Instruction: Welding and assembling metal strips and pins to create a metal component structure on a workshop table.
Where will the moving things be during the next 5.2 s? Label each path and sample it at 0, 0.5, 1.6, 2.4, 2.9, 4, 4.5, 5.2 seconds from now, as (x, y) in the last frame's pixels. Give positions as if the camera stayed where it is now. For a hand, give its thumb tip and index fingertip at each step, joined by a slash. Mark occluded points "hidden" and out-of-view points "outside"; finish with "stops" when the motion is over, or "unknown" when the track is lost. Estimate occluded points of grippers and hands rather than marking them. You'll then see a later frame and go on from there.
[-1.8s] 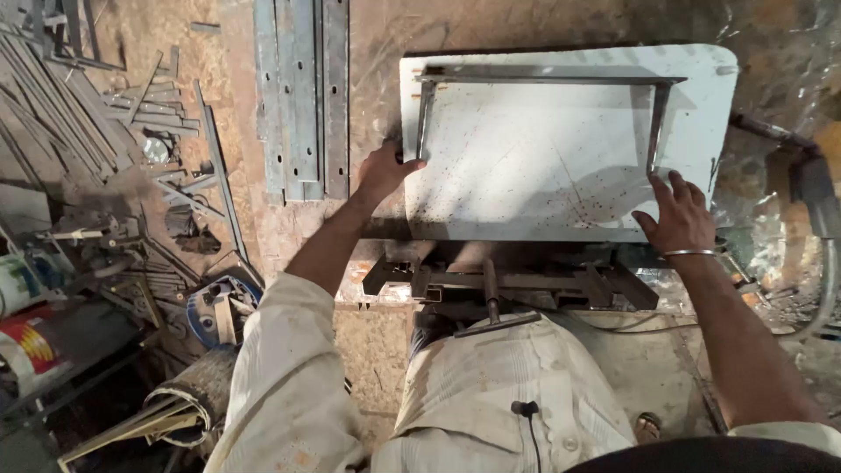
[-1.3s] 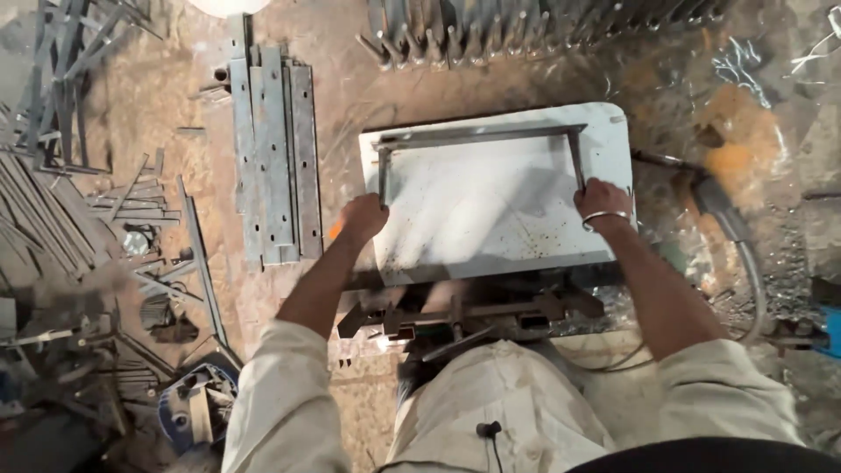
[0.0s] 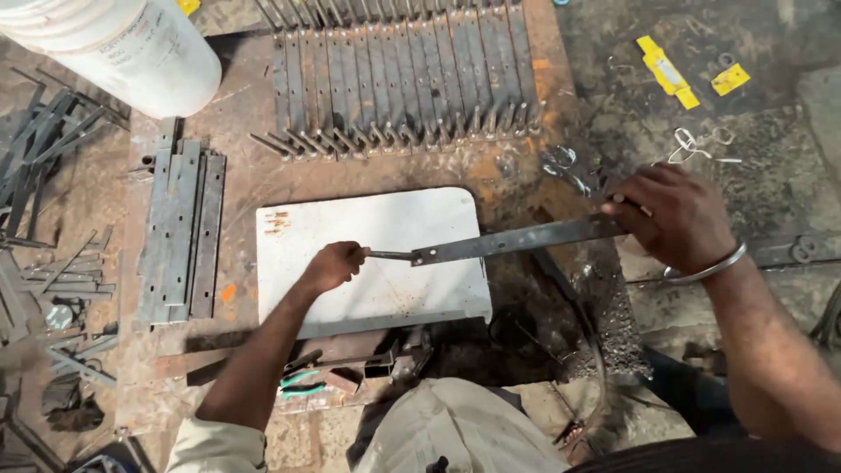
metal strip with two welded pins: (522, 239) (689, 216) hidden (536, 65) (532, 63) (540, 57) stops
left hand: (368, 249)/(360, 265) (397, 258)/(386, 257) (414, 284)/(403, 244) (421, 276)/(406, 237) (417, 273)/(403, 236) (398, 258)/(402, 229) (111, 285)/(125, 259) (128, 330)/(136, 319)
right hand: (604, 209)/(618, 203) (691, 164)/(716, 156) unknown

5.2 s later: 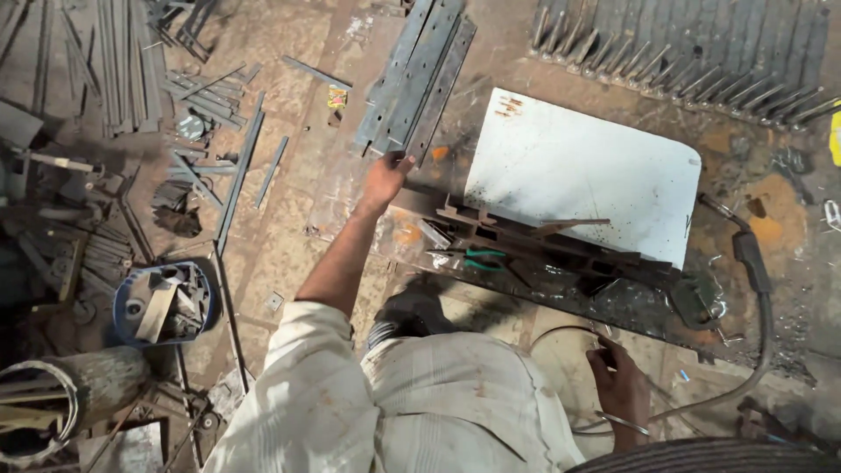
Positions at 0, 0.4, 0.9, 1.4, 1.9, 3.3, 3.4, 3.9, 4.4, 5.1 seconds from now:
flat metal strip with holes: (443, 89) (449, 87) (453, 84) (457, 86) (458, 85) (667, 189) (635, 188) (554, 210) (553, 215) (550, 226)
left hand: (412, 158)/(403, 154) (431, 162)/(422, 160) (439, 171)/(428, 146) (443, 172)/(434, 161) (440, 143)/(433, 150) (576, 147)/(597, 135) (549, 155)/(556, 141) (474, 190)/(466, 190) (480, 203)/(478, 202) (479, 209)/(476, 205)
right hand: (592, 353)/(604, 340) (565, 307)/(579, 296) (535, 325)/(550, 318) (535, 343)/(551, 336) (581, 395)/(594, 385) (793, 251)/(792, 232) (751, 230)/(749, 217) (623, 234)/(624, 237) (624, 247)/(622, 248) (630, 258)/(630, 258)

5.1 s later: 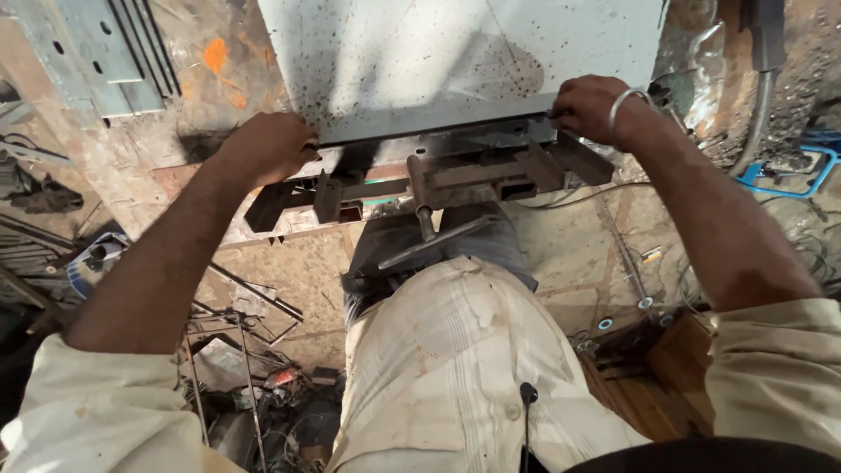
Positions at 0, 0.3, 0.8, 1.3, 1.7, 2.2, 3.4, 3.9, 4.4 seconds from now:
flat metal strip with holes: (423, 148) (426, 146) (425, 150) (423, 152) (417, 153) (412, 141) (431, 145) (429, 143) (447, 142)
left hand: (316, 161)/(314, 146) (313, 157)/(310, 150) (316, 155)/(314, 151) (347, 150)/(348, 154) (389, 145)/(395, 151) (389, 138)/(392, 132) (408, 154)/(432, 142) (408, 139)/(426, 136) (426, 137)/(433, 137)
right hand: (555, 124)/(558, 117) (574, 124)/(562, 116) (567, 124)/(554, 119) unknown

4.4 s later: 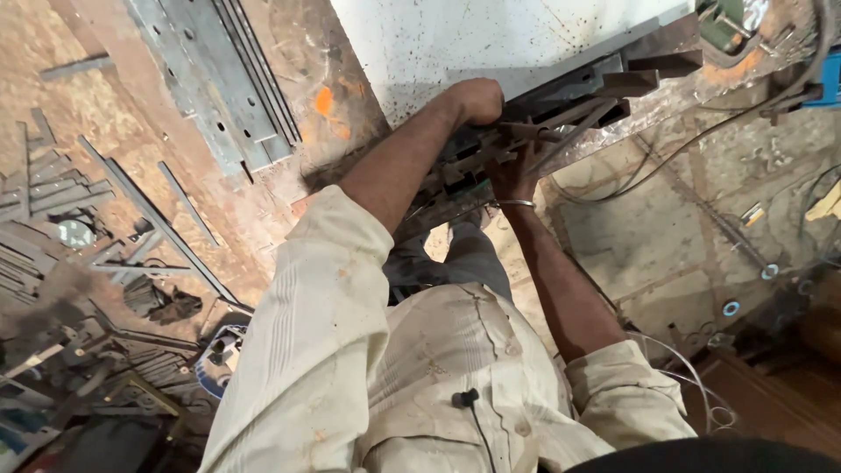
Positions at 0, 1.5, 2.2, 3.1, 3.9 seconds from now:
flat metal strip with holes: (510, 110) (515, 101) (521, 93) (535, 85) hidden
metal clamp jig with T-handle: (515, 133) (521, 124) (498, 121) (527, 112) (526, 155)
left hand: (491, 111)/(495, 112) (490, 104)/(494, 108) (498, 98)/(499, 97) (508, 98)/(510, 93) (326, 197)/(315, 177)
right hand: (490, 157)/(518, 122) (494, 150)/(530, 122) (571, 204)/(571, 130) (544, 112)/(578, 111) (558, 155)/(575, 151)

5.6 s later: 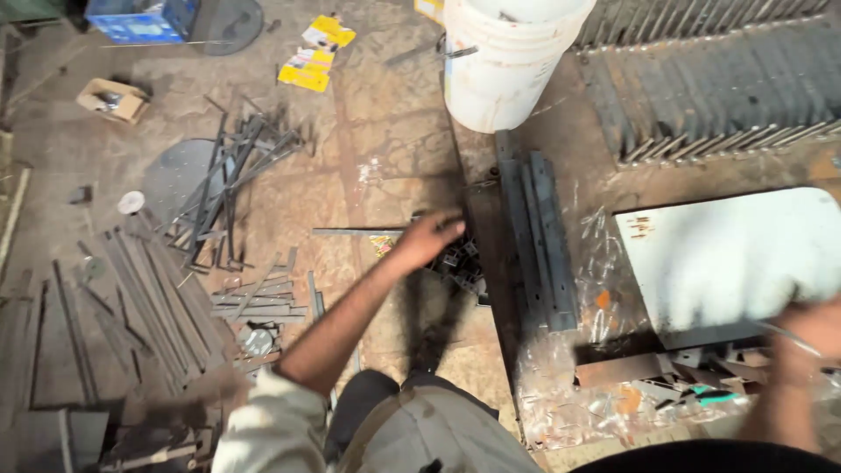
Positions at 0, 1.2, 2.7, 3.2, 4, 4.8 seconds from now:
white plastic bucket: (506, 53) outside outside outside outside outside
bunch of steel pins: hidden hidden (478, 10) (480, 22) (484, 42) (505, 45)
left hand: (462, 223)/(460, 208) (498, 24)/(494, 18) outside outside outside (517, 12)/(537, 33)
right hand: (763, 282)/(811, 276) (501, 26)/outside (488, 11)/(490, 14) (462, 45)/(459, 46) (503, 43)/(502, 38) (496, 33)/(508, 36)

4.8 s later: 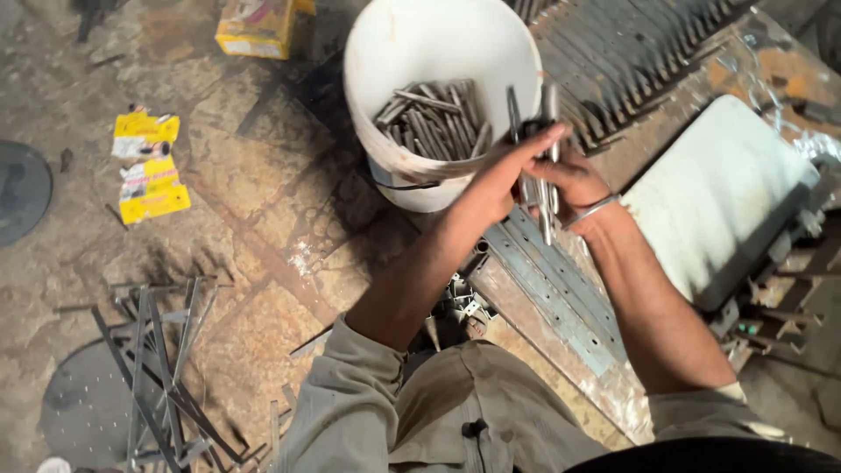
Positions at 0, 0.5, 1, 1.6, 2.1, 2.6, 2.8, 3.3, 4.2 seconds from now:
white plastic bucket: (442, 95) (442, 95) (442, 95) (457, 93) (454, 102) (466, 101) (469, 102) (459, 97) (441, 82)
bunch of steel pins: (539, 164) (580, 213) (490, 130) (420, 80) (412, 83) (425, 78) (429, 79) (418, 80) (428, 70)
left hand: (549, 132)/(562, 130) (580, 177)/(587, 183) (522, 149)/(504, 126) (423, 102)/(400, 74) (413, 104)/(391, 74) (423, 104)/(398, 67) (425, 104)/(402, 70) (417, 99)/(394, 69) (447, 88)/(406, 67)
right hand: (529, 161)/(525, 146) (670, 243)/(656, 224) (601, 175)/(589, 167) (476, 127)/(485, 116) (452, 124)/(459, 99) (475, 127)/(472, 124) (482, 124)/(480, 121) (506, 110)/(504, 98) (449, 99)/(419, 78)

